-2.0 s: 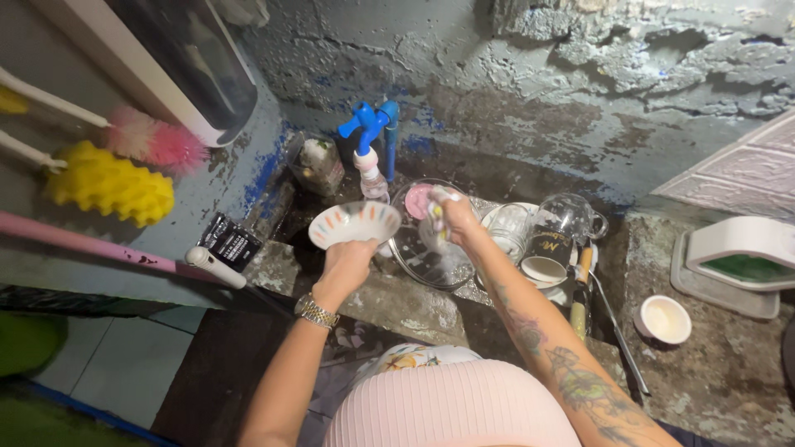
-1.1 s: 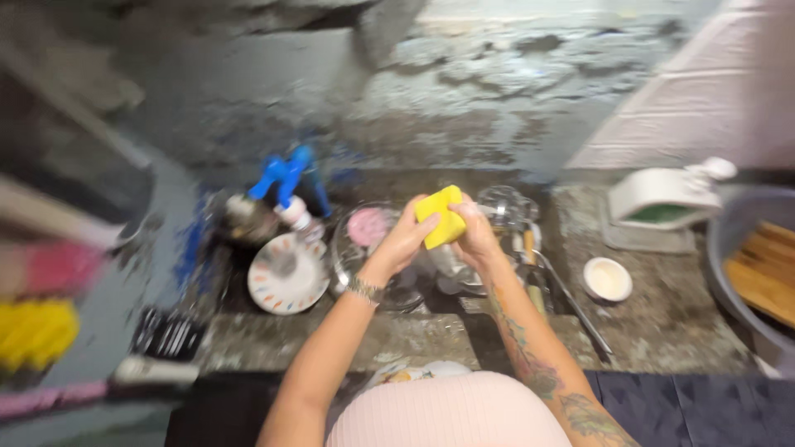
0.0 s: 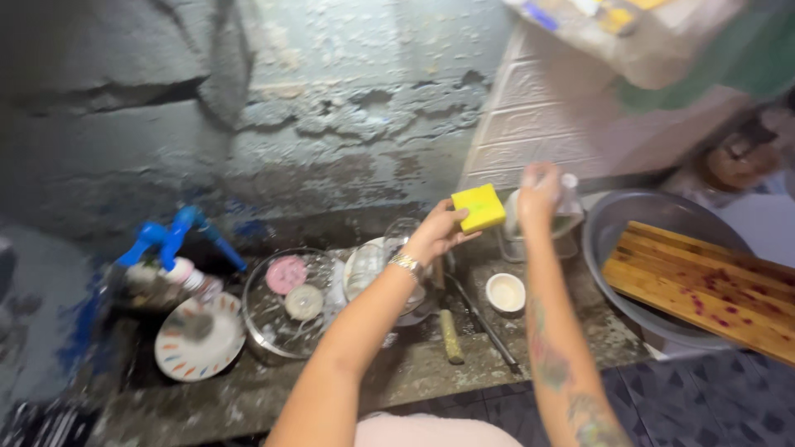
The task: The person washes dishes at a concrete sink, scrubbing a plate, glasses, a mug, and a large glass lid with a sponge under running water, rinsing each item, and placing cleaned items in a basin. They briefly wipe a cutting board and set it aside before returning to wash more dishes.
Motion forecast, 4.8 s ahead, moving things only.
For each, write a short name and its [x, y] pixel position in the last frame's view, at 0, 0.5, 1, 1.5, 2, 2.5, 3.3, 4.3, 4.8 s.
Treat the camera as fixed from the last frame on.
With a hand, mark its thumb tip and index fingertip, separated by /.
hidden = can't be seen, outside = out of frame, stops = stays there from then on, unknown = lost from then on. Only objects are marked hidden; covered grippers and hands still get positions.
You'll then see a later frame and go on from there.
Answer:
yellow and green sponge: [478, 207] [354, 269] [310, 296] [278, 310] [291, 282] [302, 235] [291, 246] [334, 228] [286, 230]
large glass pot lid: [299, 303] [309, 308] [286, 314] [329, 303] [360, 275] [346, 278] [328, 290] [300, 285] [289, 289]
left hand: [467, 209]/[464, 198] [262, 313]/[230, 308] [248, 337]/[237, 326] [283, 338]/[283, 307] [307, 316]/[305, 288] [287, 312]/[292, 277] [277, 271]/[282, 258] [248, 280]/[246, 278] [256, 259]/[255, 247]
right hand: [530, 168]/[536, 167] [364, 266]/[350, 261] [322, 308]/[320, 288] [292, 313]/[288, 300] [293, 282]/[291, 267] [312, 239]/[301, 224] [291, 257]/[287, 244] [326, 225]/[338, 214] [298, 240]/[286, 221]

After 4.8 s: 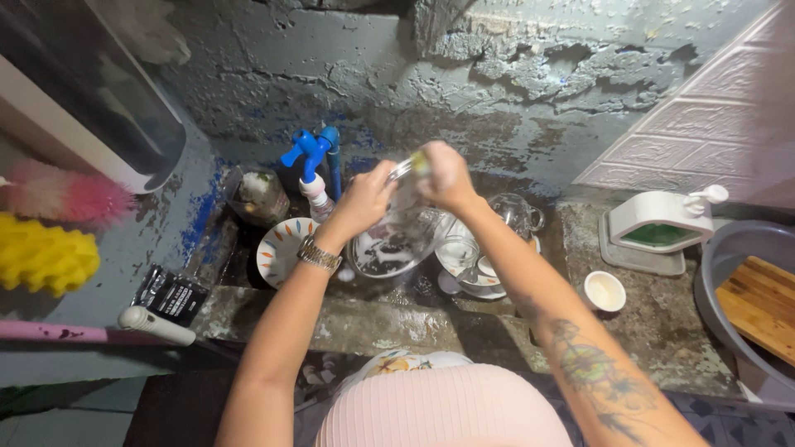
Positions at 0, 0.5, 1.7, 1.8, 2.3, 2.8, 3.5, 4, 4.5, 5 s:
yellow and green sponge: [420, 165] hidden [451, 173] [453, 172] [466, 168] [450, 167] [428, 180] [407, 210] [379, 215] [443, 158]
large glass pot lid: [397, 223] [402, 225] [407, 225] [409, 228] [420, 220] [406, 206] [431, 235] [420, 240] [418, 241] [405, 215]
left hand: [394, 183]/[394, 171] [388, 194]/[397, 176] [391, 199]/[390, 184] [393, 201]/[394, 185] [391, 200]/[391, 187] [376, 192]/[370, 173] [389, 254]/[381, 218] [382, 262]/[377, 228] [384, 254]/[389, 221] [370, 228]/[377, 209]
right hand: [426, 178]/[424, 156] [405, 191]/[406, 182] [446, 178]/[457, 164] [423, 184]/[429, 176] [458, 168]/[469, 158] [448, 161]/[456, 154] [434, 185]/[435, 164] [406, 238]/[413, 210] [384, 226]/[389, 209] [428, 165]/[437, 157]

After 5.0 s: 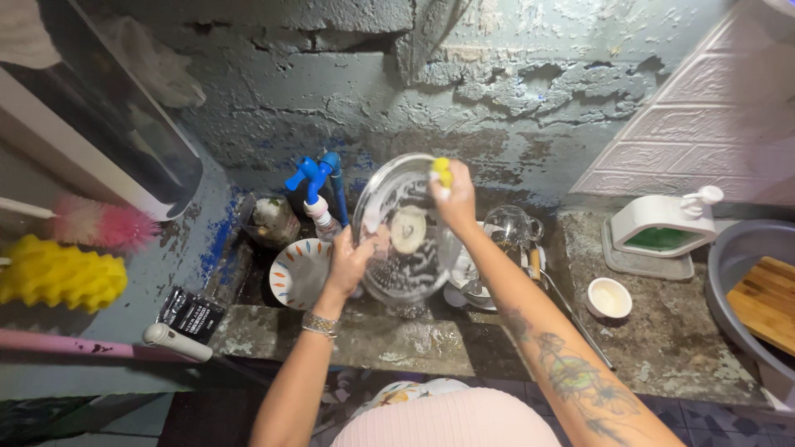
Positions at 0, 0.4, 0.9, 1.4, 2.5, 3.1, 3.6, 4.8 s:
yellow and green sponge: [441, 173] [402, 198] [455, 231] [485, 216] [445, 170] [472, 229] [430, 225] [392, 243]
large glass pot lid: [406, 228] [411, 240] [419, 215] [432, 239] [430, 249] [424, 224] [411, 227] [404, 264]
blue faucet with white swivel nozzle: [313, 192] [313, 192] [313, 192] [313, 192] [313, 192] [313, 192] [313, 192] [315, 175]
left hand: [373, 242]/[379, 224] [383, 219]/[387, 206] [387, 210]/[384, 199] [441, 271]/[446, 246] [400, 235]/[403, 228] [405, 229]/[401, 225] [414, 245]/[405, 248] [330, 199]/[320, 176]
right hand: [427, 180]/[435, 172] [410, 204]/[417, 194] [442, 236]/[449, 231] [452, 221]/[448, 211] [420, 175]/[422, 166] [454, 237]/[463, 219] [423, 211]/[419, 203] [393, 231]/[388, 227]

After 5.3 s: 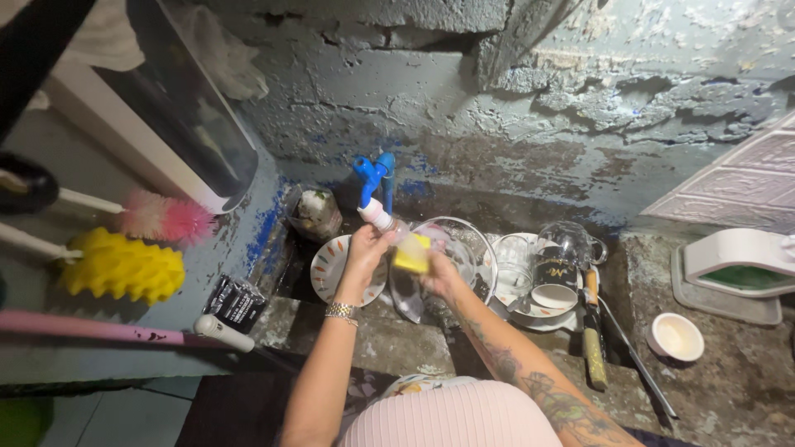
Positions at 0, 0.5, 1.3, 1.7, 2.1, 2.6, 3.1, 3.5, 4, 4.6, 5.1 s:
white bowl with colorful dashes: [338, 269] [338, 269] [338, 269] [338, 269] [338, 269] [338, 269] [338, 269] [343, 267] [343, 260] [374, 259] [417, 247]
yellow and green sponge: [412, 253] [413, 256] [391, 254] [489, 239] [740, 287] [701, 279] [710, 277] stops
large glass pot lid: [443, 269] [443, 269] [443, 269] [443, 269] [443, 269] [443, 269] [443, 269] [439, 270] [427, 264] [346, 293] [363, 275]
left hand: [392, 236]/[394, 226] [395, 234]/[395, 225] [376, 237]/[379, 224] [403, 230]/[409, 239] [433, 241]/[436, 249] [394, 237]/[396, 239] [371, 238]/[377, 229] [380, 271]/[382, 274] [370, 273]/[368, 269] [382, 289]/[383, 287] [409, 280]/[412, 281]
right hand: [421, 248]/[412, 243] [425, 233]/[409, 236] [391, 228]/[383, 230] [477, 233]/[478, 243] [720, 288]/[781, 303] [698, 272]/[707, 273] [557, 248]/[579, 231] [478, 255]/[490, 247] [465, 241]/[468, 234] [399, 287]/[404, 279] [445, 263]/[437, 264]

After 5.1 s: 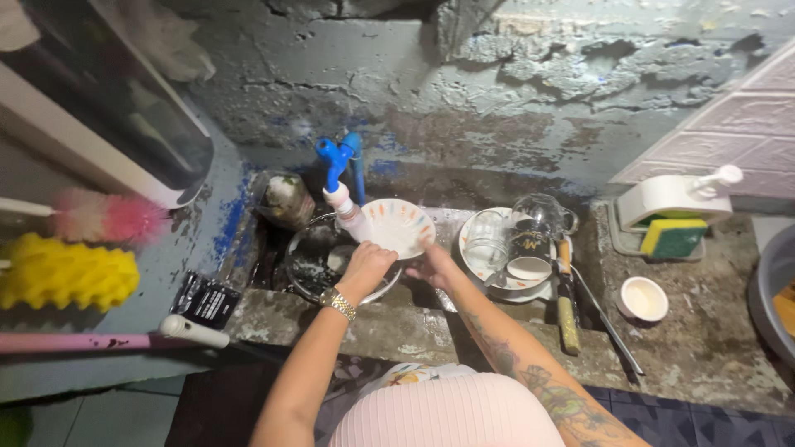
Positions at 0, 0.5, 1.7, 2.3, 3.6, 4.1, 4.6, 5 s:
white bowl with colorful dashes: [394, 228] [430, 235] [430, 243] stops
clear glass jar: [487, 238] [487, 238] [487, 238] [487, 241] [422, 238] [400, 235] stops
left hand: [388, 261]/[390, 263] [389, 285]/[392, 262] [366, 232]/[359, 212] [374, 240]/[374, 236] [363, 212]/[344, 212] [347, 191]/[344, 190] [351, 192]/[336, 184] [352, 195]/[331, 184]
right hand: [424, 242]/[416, 243] [435, 257]/[426, 254] [366, 230]/[363, 226] [465, 239]/[496, 210] [431, 209]/[431, 208] [416, 213]/[429, 222] [420, 216]/[406, 215] [417, 214]/[398, 216]

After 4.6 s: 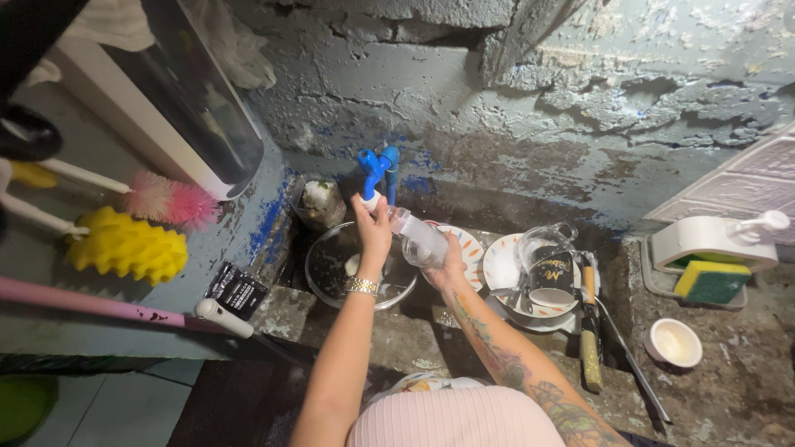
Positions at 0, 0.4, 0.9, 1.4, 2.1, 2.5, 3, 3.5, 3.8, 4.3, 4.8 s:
clear glass jar: [425, 246] [422, 242] [424, 239] [427, 231] [385, 233] [405, 233] [401, 228] [401, 235] [422, 240] [440, 232] [683, 258]
left hand: [384, 199]/[370, 191] [385, 202]/[366, 191] [393, 238]/[397, 230] [397, 229]/[406, 231] [355, 234]/[360, 236] [389, 220]/[402, 216] [412, 220]/[419, 218] [379, 232]/[377, 220] [383, 224]/[387, 213] [409, 246]/[412, 241] [505, 242]/[496, 229]
right hand: [446, 230]/[432, 228] [443, 228]/[424, 227] [445, 227]/[437, 228] [439, 221]/[456, 224] [393, 227]/[399, 229] [419, 216]/[420, 216] [411, 219]/[429, 219] [422, 219]/[428, 225] [432, 230]/[456, 237] [423, 245]/[452, 222] [606, 265]/[671, 240]

